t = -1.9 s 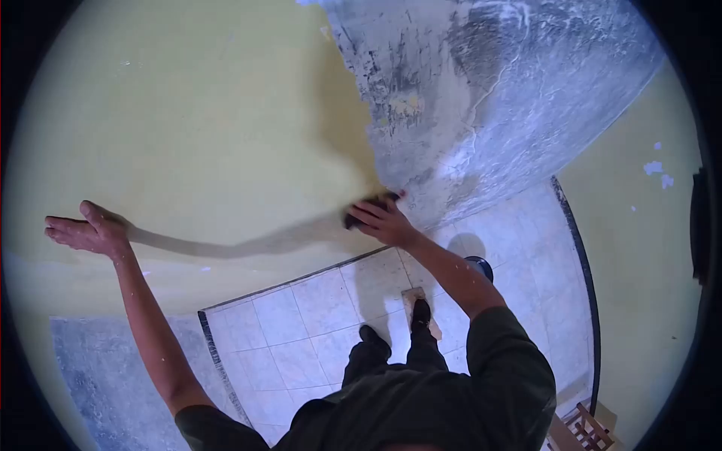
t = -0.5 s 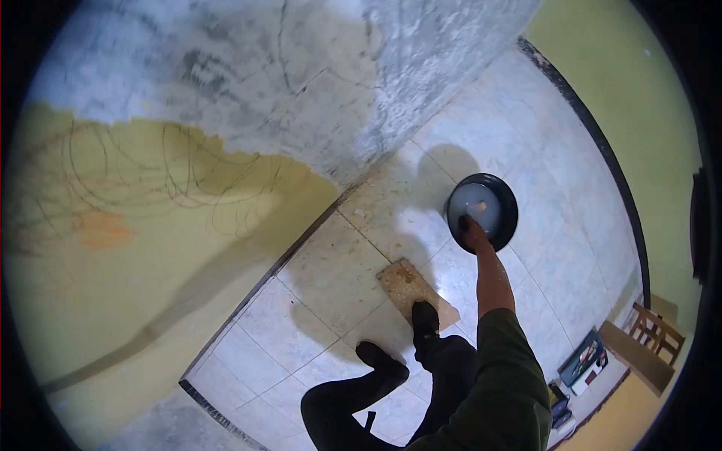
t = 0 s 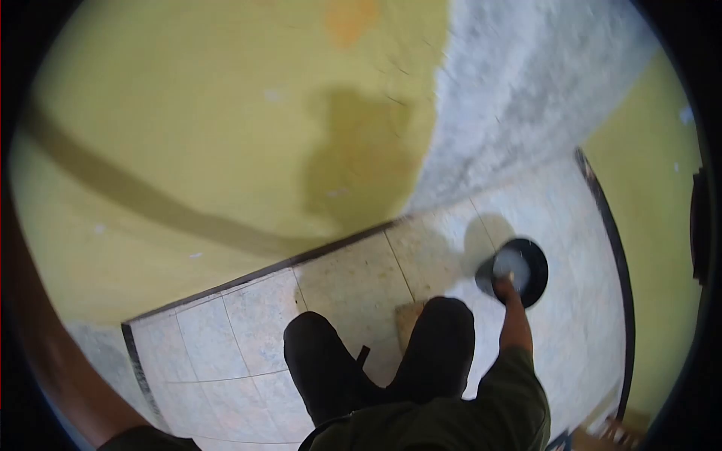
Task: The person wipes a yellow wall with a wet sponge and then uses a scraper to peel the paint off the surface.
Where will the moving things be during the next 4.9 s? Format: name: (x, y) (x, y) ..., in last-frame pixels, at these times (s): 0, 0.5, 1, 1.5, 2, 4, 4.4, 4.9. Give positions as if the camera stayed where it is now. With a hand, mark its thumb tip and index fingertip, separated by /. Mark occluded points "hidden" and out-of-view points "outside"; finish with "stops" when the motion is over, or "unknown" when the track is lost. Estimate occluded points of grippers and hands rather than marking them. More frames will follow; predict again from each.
dark sponge cloth with orange trim: (500, 286) (512, 285) hidden (70, 199) hidden hidden (350, 235) (230, 172)
right hand: (495, 285)/(493, 281) (514, 269)/(518, 270) unknown

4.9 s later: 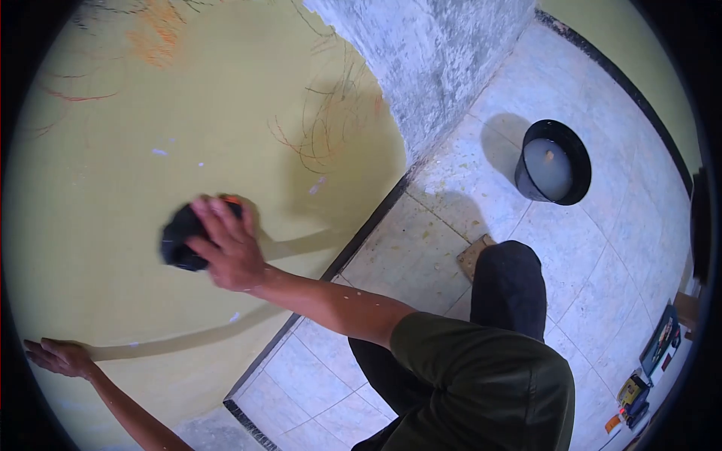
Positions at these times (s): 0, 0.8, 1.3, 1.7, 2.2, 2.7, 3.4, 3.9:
dark sponge cloth with orange trim: (197, 235) (125, 124) (398, 169) (229, 39) (390, 194) (407, 175) (390, 110) hidden
right hand: (209, 250)/(198, 230) (141, 172)/(142, 134) (404, 153)/(393, 152) (249, 90)/(254, 54) (382, 197)/(386, 200) (407, 170)/(409, 172) (362, 114)/(385, 114) unknown

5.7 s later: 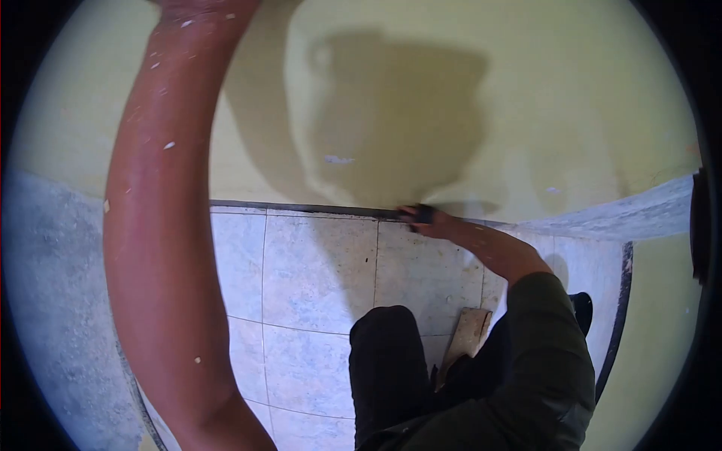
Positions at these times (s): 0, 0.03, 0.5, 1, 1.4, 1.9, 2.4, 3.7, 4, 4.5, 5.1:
dark sponge cloth with orange trim: hidden hidden hidden (662, 163) (598, 209) (579, 211) (579, 310) (534, 328) (556, 321) hidden hidden

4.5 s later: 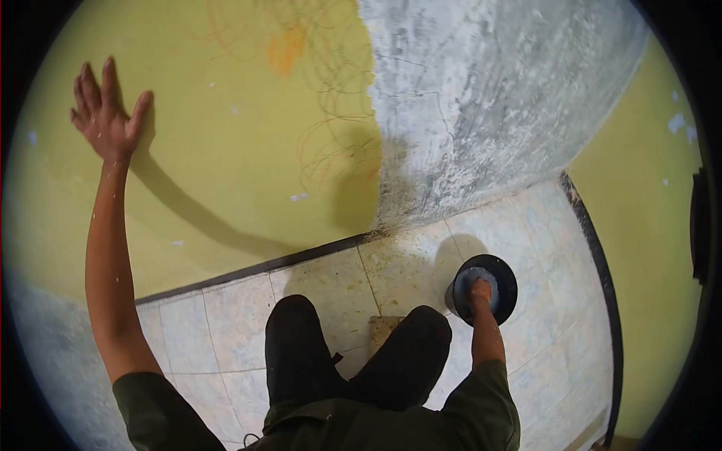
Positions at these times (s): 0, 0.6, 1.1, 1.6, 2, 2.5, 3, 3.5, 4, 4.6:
metal paint scraper: hidden (502, 325) (428, 180) (385, 216) (393, 208) (381, 231) (379, 233) (380, 232) (384, 205) (379, 231)
left hand: (150, 86)/(112, 55) (153, 91)/(109, 60) (141, 101)/(104, 72) (153, 94)/(113, 62) (172, 88)/(128, 66) (322, 162)/(306, 125) (328, 161)/(298, 132) (329, 161)/(297, 136) (334, 164)/(300, 138) (333, 169)/(301, 142)
right hand: (474, 287)/(476, 286) (507, 325)/(508, 314) (428, 224)/(434, 195) (381, 230)/(388, 215) (388, 225)/(391, 210) (378, 246)/(382, 231) (379, 248)/(380, 234) (379, 245)/(379, 233) (378, 224)/(379, 210) (377, 244)/(378, 232)

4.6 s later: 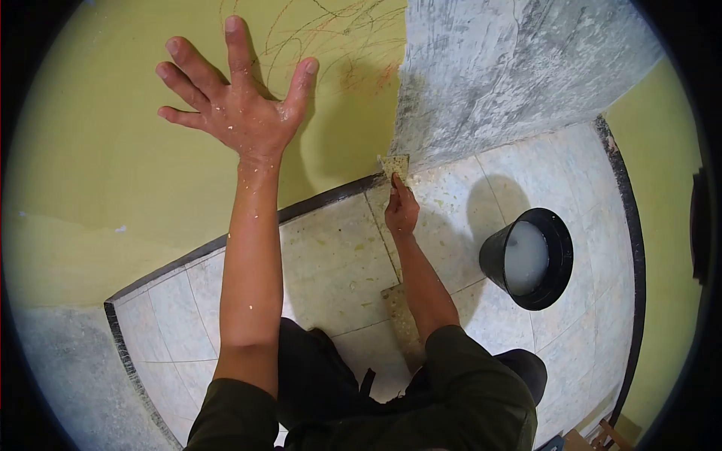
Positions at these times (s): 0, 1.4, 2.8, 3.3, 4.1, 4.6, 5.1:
metal paint scraper: (395, 171) (399, 168) (396, 166) (399, 171) (395, 169) (403, 153) (405, 150)
left hand: (312, 66)/(237, 20) (371, 156)/(375, 127) (353, 167)/(366, 131) (353, 166)/(366, 132) (354, 163)/(371, 132) (351, 163)/(371, 136) (347, 160)/(375, 137)
right hand: (393, 189)/(394, 174) (396, 188)/(399, 171) (397, 185)/(397, 171) (397, 186)/(399, 172) (391, 186)/(396, 171) (395, 176)/(401, 162) (395, 172)/(401, 158)

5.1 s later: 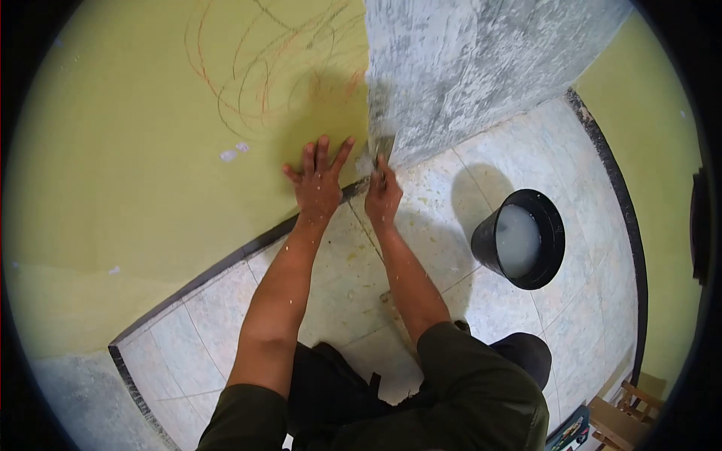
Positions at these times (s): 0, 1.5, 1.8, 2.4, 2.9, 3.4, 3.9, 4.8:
metal paint scraper: (381, 153) (382, 161) (375, 169) (374, 165) (373, 166) (372, 145) (378, 140) (374, 155)
left hand: (326, 172)/(351, 145) (319, 176)/(343, 145) (322, 175)/(342, 145) (323, 179)/(343, 144) (322, 180)/(341, 144) (320, 186)/(338, 146) (322, 192)/(337, 148) (329, 190)/(342, 148)

